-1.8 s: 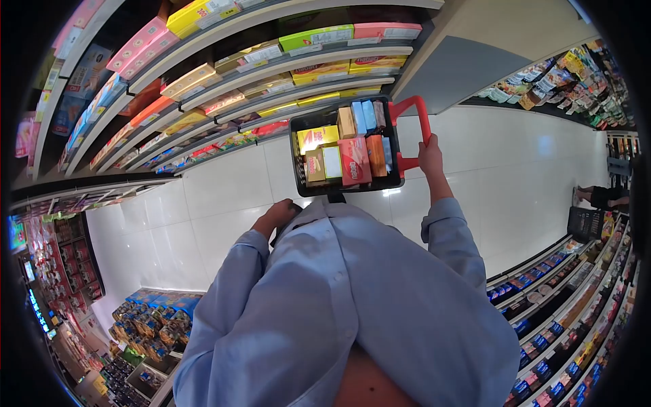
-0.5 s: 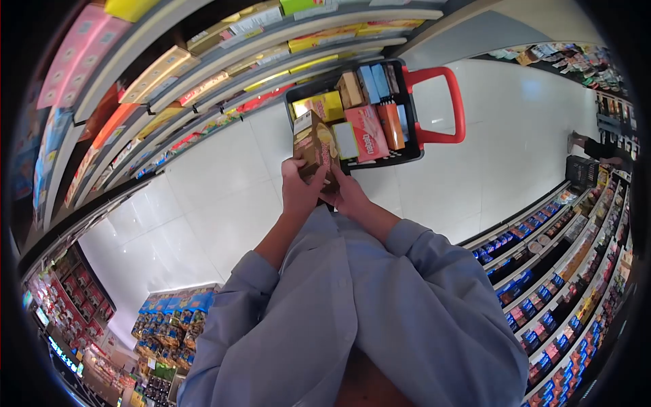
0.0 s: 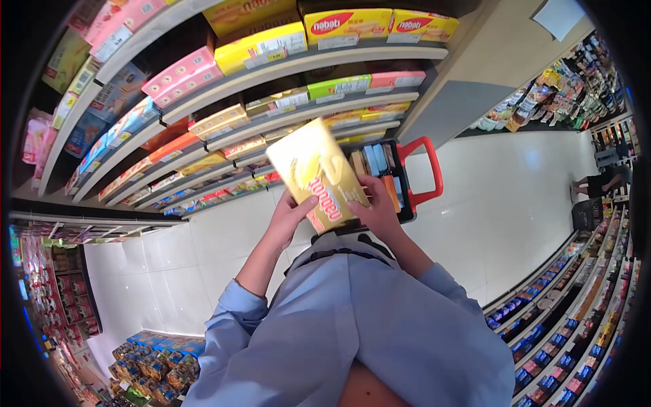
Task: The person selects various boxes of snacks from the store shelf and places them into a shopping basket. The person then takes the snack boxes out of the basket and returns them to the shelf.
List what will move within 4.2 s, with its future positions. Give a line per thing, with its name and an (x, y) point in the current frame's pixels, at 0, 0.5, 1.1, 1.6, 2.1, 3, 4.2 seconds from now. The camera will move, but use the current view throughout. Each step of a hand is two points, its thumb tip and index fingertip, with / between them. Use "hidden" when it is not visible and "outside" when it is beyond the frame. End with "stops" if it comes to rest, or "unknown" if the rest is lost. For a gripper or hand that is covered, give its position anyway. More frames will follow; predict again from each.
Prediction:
gold Naboot durian wafer box: (317, 175) (394, 180) (466, 210) (471, 214) (458, 186) (424, 164) (288, 104)
left hand: (315, 198)/(309, 185) (383, 205)/(391, 185) (439, 231)/(435, 200) (396, 218)/(409, 196) (424, 229)/(410, 190) (431, 221)/(412, 159) (261, 106)/(261, 98)
right hand: (350, 205)/(358, 179) (433, 225)/(435, 179) (480, 247)/(490, 205) (491, 229)/(509, 216) (476, 207)/(468, 178) (421, 155)/(396, 152) (312, 96)/(318, 97)

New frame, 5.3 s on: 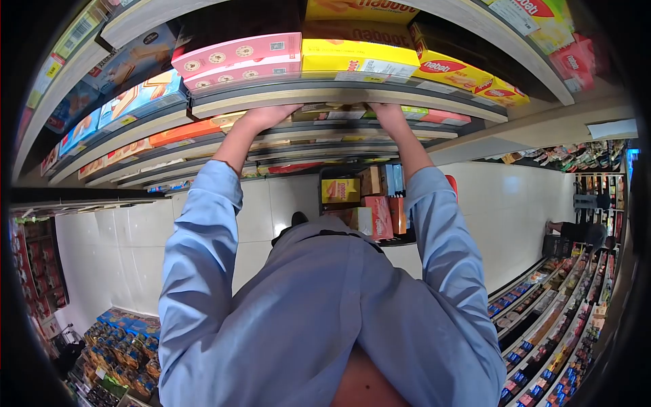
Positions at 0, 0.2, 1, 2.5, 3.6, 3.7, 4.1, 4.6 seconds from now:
green Nabati lemon wafer box: (362, 220) (362, 220) (362, 220) (384, 227) (402, 299) (400, 299) (391, 267) (415, 194)
left hand: (303, 100)/(297, 91) (298, 101)/(291, 99) (304, 202)/(295, 181) (376, 247)/(371, 232) (383, 356)/(406, 352) (380, 358)/(404, 358) (378, 330)/(374, 309) (405, 211)/(396, 190)
right hand: (368, 98)/(370, 89) (361, 100)/(363, 94) (379, 220)/(386, 212) (438, 228)/(425, 215) (460, 279)/(430, 269) (467, 278)/(435, 269) (427, 273)/(429, 249) (445, 212)/(450, 187)

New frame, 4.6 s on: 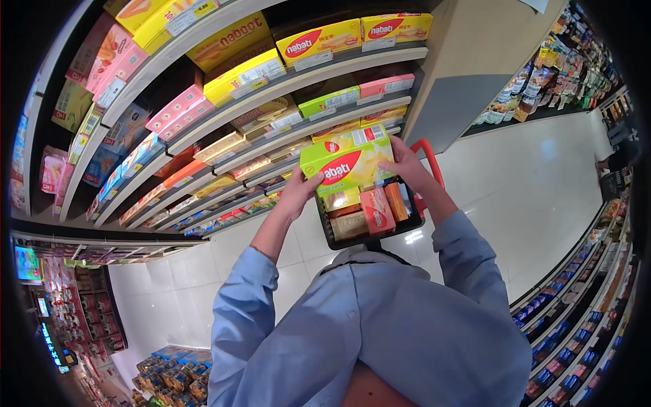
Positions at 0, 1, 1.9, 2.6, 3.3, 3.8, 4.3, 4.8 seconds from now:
green Nabati lemon wafer box: (347, 160) (342, 87) (325, 88) stops
pink Nabati wafer box: (377, 211) (377, 211) (377, 211) (374, 209) (361, 211) (353, 211) (375, 211) (389, 190)
left hand: (324, 174)/(319, 161) (318, 82)/(308, 77) (354, 191)/(345, 187) (368, 219)/(367, 221) (348, 219)/(347, 219) (305, 232)/(297, 217) (362, 279)/(339, 229) (361, 233)/(343, 193)
right hand: (381, 164)/(380, 138) (349, 86)/(349, 78) (377, 160)/(377, 155) (380, 213)/(386, 208) (374, 214)/(371, 217) (387, 196)/(374, 190) (417, 200)/(393, 194) (431, 183)/(418, 170)

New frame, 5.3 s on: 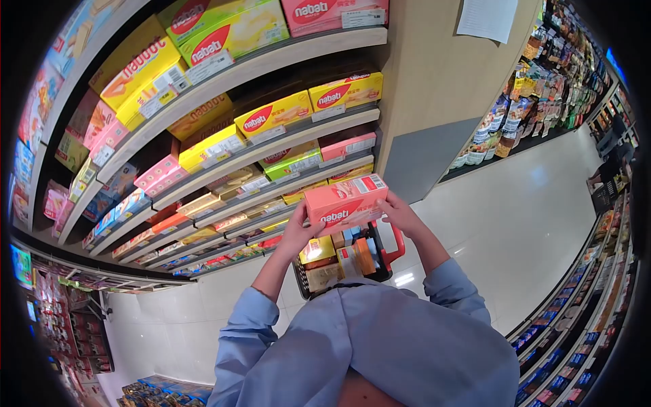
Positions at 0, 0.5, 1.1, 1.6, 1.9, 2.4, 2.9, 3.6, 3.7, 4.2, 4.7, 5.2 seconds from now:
pink Nabati wafer box: (347, 203) (357, 141) (349, 138) (352, 137) (355, 136) (350, 139) (345, 140) stops
left hand: (324, 225)/(315, 198) (334, 159)/(327, 142) (327, 146)/(321, 146) (329, 142)/(322, 144) (325, 148)/(310, 137) (329, 143)/(316, 127) (316, 137)/(309, 127) (318, 139)/(308, 130) (320, 139)/(310, 129) (316, 145)/(309, 130) (342, 270)/(336, 260) (369, 258)/(361, 253)
right hand: (379, 200)/(374, 195) (380, 151)/(387, 134) (373, 137)/(385, 122) (358, 142)/(371, 128) (351, 143)/(350, 138) (352, 139)/(351, 139) (352, 139)/(351, 139) (358, 135)/(360, 135) (358, 136)/(358, 135) (355, 146)/(355, 144) (360, 255)/(366, 252) (362, 255)/(365, 255)

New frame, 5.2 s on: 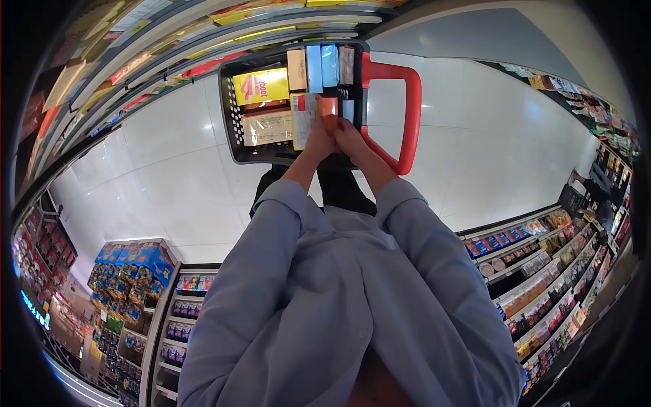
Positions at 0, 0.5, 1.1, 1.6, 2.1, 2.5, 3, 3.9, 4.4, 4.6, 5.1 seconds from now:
orange Garden wafer box: (329, 110) (317, 115) (244, 195) (219, 248) (249, 232) (306, 292) (209, 205) (45, 178) (35, 147) (40, 130) (35, 136)
left hand: (341, 135)/(331, 122) (328, 135)/(311, 127) (177, 237)/(184, 206) (159, 289)/(170, 255) (185, 306)/(201, 259) (190, 318)/(211, 257) (137, 269)/(148, 222) (44, 201)/(42, 185) (31, 164)/(29, 156) (29, 150)/(30, 145) unknown
right hand: (330, 125)/(334, 120) (325, 131)/(325, 129) (310, 210)/(313, 179) (357, 329)/(326, 272) (323, 329)/(334, 267) outside/(368, 336) (338, 275)/(340, 198) (42, 205)/(40, 167) (30, 141)/(33, 124) (39, 116)/(39, 109) unknown

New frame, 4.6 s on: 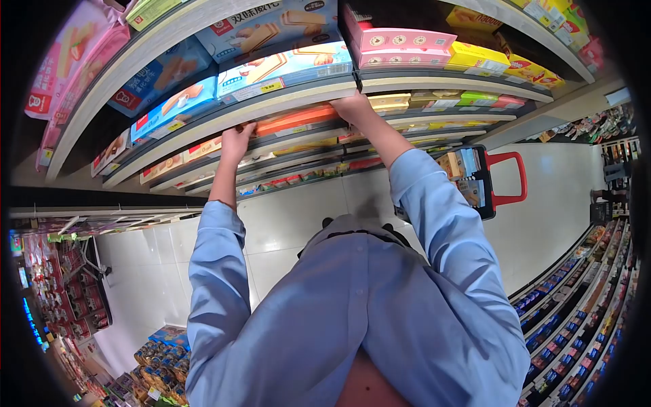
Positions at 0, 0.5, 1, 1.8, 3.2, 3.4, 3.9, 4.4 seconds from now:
yellow Nabati cheese wafer box: (460, 196) (460, 196) (460, 196) (460, 196) (479, 193) (498, 198) (537, 231) (549, 220)
left hand: (256, 125)/(249, 124) (251, 115)/(251, 115) (257, 136)/(245, 121) (422, 208)/(416, 203) (471, 209)/(472, 195) (485, 223)/(493, 209) (514, 250)/(505, 234) (537, 214)/(533, 208)
right hand: (329, 101)/(328, 97) (330, 95)/(326, 86) (347, 117)/(349, 104) (468, 219)/(468, 216) (487, 189)/(472, 192) (504, 190)/(489, 186) (548, 228)/(539, 213) (556, 222)/(548, 219)

